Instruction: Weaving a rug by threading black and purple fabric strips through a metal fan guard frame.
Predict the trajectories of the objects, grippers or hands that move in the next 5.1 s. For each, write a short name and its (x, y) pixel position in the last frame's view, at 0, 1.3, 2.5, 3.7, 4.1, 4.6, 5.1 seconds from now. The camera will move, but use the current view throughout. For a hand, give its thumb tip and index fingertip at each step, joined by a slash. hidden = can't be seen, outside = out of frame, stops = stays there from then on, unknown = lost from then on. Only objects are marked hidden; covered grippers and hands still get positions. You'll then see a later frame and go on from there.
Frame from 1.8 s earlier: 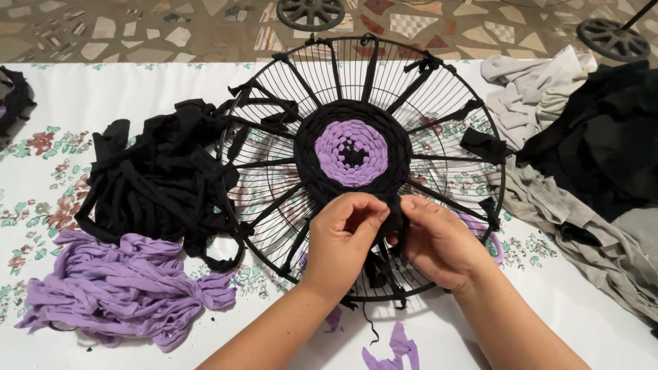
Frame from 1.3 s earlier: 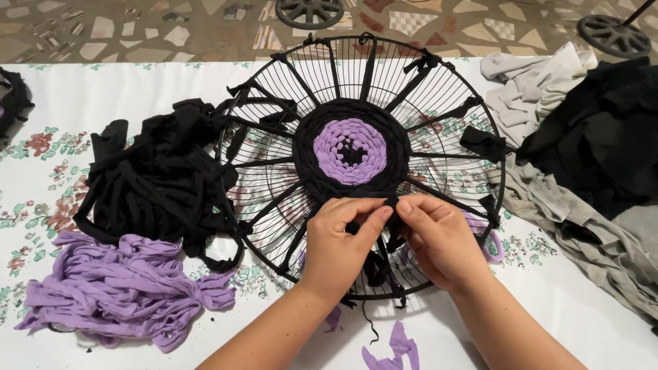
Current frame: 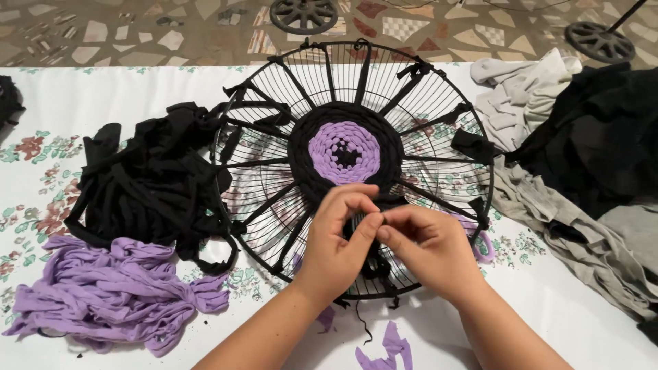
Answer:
round metal fan guard with black and purple weaving: (353, 165) (363, 172) (360, 172) (364, 170) (367, 171) (361, 180) (360, 173)
long black fabric strip: (374, 228) (375, 223) (431, 187) (453, 204) (453, 209) (424, 251) (419, 206)
left hand: (379, 217)/(373, 213) (345, 190)/(353, 200) (344, 184)/(351, 202) (385, 207)/(378, 224) (363, 198)/(357, 202) (307, 216)/(312, 216) (387, 252)/(374, 193)
right hand: (384, 234)/(381, 219) (462, 164)/(471, 147) (512, 158)/(511, 150) (527, 160)/(508, 176) (538, 161)/(517, 184) (433, 261)/(409, 229) (471, 206)/(477, 196)

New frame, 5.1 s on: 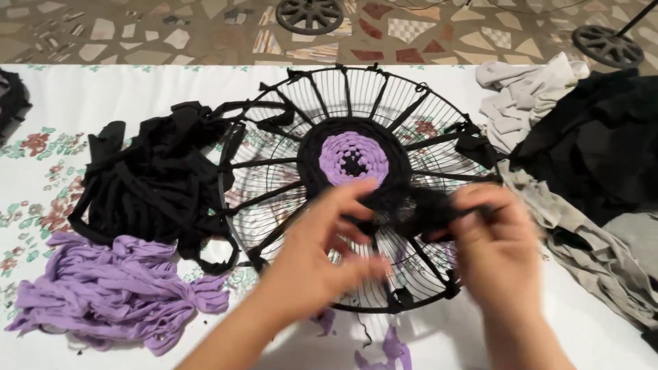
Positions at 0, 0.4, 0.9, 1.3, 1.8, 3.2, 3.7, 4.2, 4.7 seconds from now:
round metal fan guard with black and purple weaving: (357, 177) (359, 183) (363, 181) (357, 179) (370, 176) (382, 190) (377, 189) (374, 186) (388, 196)
long black fabric strip: (416, 210) (381, 266) (338, 248) (369, 251) (438, 212) (353, 269) (373, 266) (465, 231) (384, 266)
left hand: (384, 257)/(371, 197) (372, 286)/(383, 251) (324, 276)/(330, 271) (362, 270)/(353, 238) (319, 257)/(339, 233) (346, 267)/(350, 246) (380, 297)/(362, 245) (348, 277)/(357, 240) (377, 289)/(374, 236)
right hand: (469, 209)/(475, 199) (426, 242)/(408, 231) (387, 260)/(376, 251) (385, 271)/(373, 240) (449, 219)/(439, 197) (389, 319)/(385, 316) (373, 293)/(365, 263) (476, 211)/(451, 224) (395, 284)/(396, 241)

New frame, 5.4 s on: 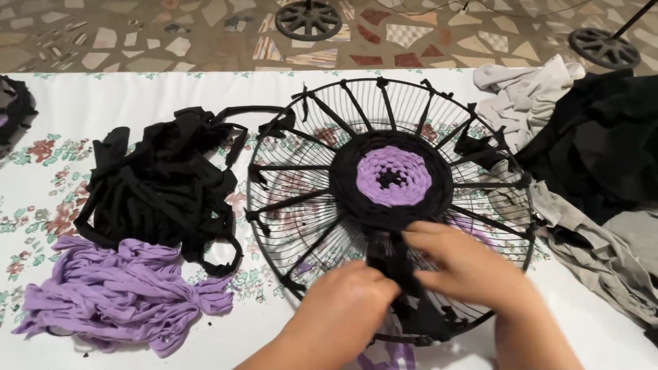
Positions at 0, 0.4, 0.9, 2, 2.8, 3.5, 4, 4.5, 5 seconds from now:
round metal fan guard with black and purple weaving: (392, 192) (367, 191) (367, 197) (376, 204) (375, 205) (371, 195) (370, 200) (362, 198) (369, 197)
long black fabric strip: (399, 277) (405, 274) (378, 271) (387, 256) (376, 278) (416, 242) (358, 282) (371, 258) (397, 254)
left hand: (377, 309)/(390, 302) (369, 318)/(370, 312) (385, 317)/(367, 311) (374, 278)/(338, 264) (345, 293)/(350, 284) (327, 253)/(337, 239) (356, 295)/(347, 282) (360, 303)/(381, 274) (318, 187)/(324, 188)
right hand: (418, 277)/(402, 247) (425, 254)/(413, 234) (414, 288)/(411, 267) (423, 243)/(408, 225) (380, 305)/(375, 261) (444, 233)/(442, 219) (365, 314)/(361, 300) (393, 272)/(381, 245) (405, 252)/(398, 234)

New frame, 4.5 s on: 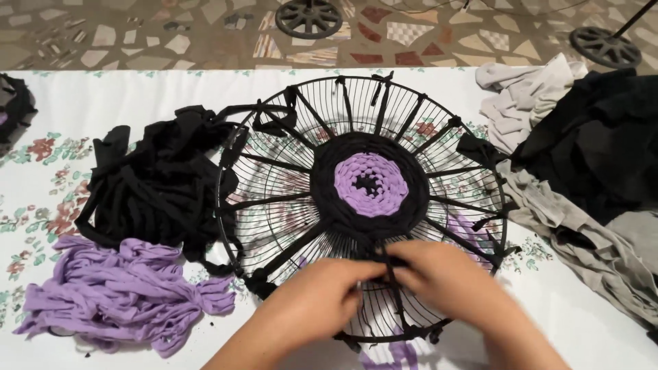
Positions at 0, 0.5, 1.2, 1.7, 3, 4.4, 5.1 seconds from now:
round metal fan guard with black and purple weaving: (367, 197) (374, 197) (382, 194) (367, 190) stops
long black fabric strip: (374, 257) (400, 253) (423, 235) (401, 240) (373, 266) (394, 263) (394, 267)
left hand: (363, 301)/(384, 274) (323, 185)/(329, 186) (412, 322)/(411, 312) (368, 256)/(350, 255) (358, 310)/(373, 257) (336, 243)/(330, 230) (374, 288)/(361, 279)
right hand: (396, 272)/(385, 244) (409, 252)/(402, 234) (425, 232)/(423, 212) (417, 244)/(421, 228) (375, 283)/(382, 263) (393, 271)/(388, 257) (394, 277)/(384, 255)

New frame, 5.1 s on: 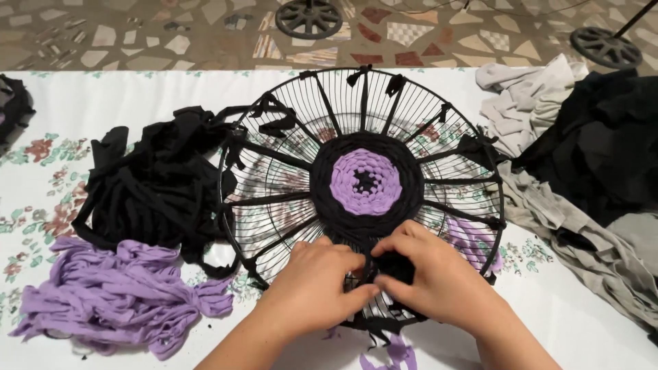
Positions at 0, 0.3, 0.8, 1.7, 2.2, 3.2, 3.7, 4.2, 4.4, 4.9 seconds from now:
round metal fan guard with black and purple weaving: (365, 189) (365, 189) (362, 187) (361, 188) (352, 185) (353, 181) (353, 182) (357, 181) stops
long black fabric strip: (389, 265) (385, 266) (360, 284) (403, 251) (398, 243) (373, 249) (444, 257) (369, 237) (363, 248) (425, 236)
left hand: (369, 287)/(356, 278) (364, 286)/(356, 277) (363, 282)/(354, 257) (329, 255)/(339, 238) (318, 270)/(333, 252) (374, 291)/(375, 276) (310, 250)/(324, 243) (330, 258)/(344, 225) (333, 279)/(349, 242) (361, 326)/(353, 283)
right hand: (388, 275)/(379, 253) (400, 273)/(392, 260) (382, 287)/(372, 260) (413, 258)/(405, 237) (415, 243)/(413, 227) (396, 281)/(388, 235) (506, 207)/(507, 193) (393, 254)/(389, 232) (406, 246)/(403, 216) (358, 307)/(359, 297)

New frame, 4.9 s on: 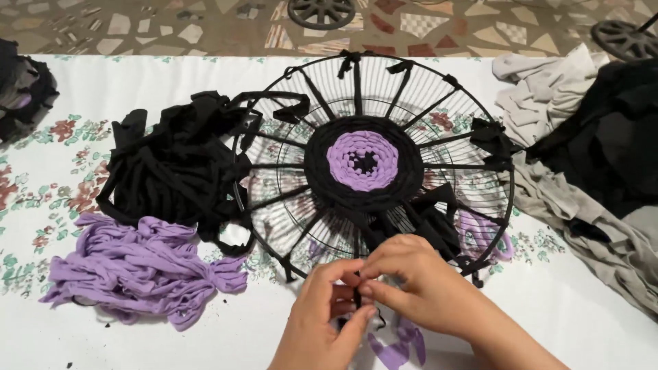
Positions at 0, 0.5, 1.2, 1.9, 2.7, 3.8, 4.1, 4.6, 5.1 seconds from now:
left hand: (370, 309)/(363, 268) (355, 306)/(348, 282) (341, 313)/(346, 301) (356, 310)/(370, 287) (359, 303)/(369, 288) (346, 282)/(352, 267) (343, 284)/(346, 272) (387, 279)/(379, 274) (374, 284)/(364, 268)
right hand: (368, 291)/(368, 282) (379, 270)/(382, 259) (373, 332)/(369, 313) (385, 337)/(389, 325) (380, 289)/(375, 278) (434, 336)/(424, 327) (435, 346)/(414, 332) (403, 267)/(400, 261) (395, 260)/(391, 255)

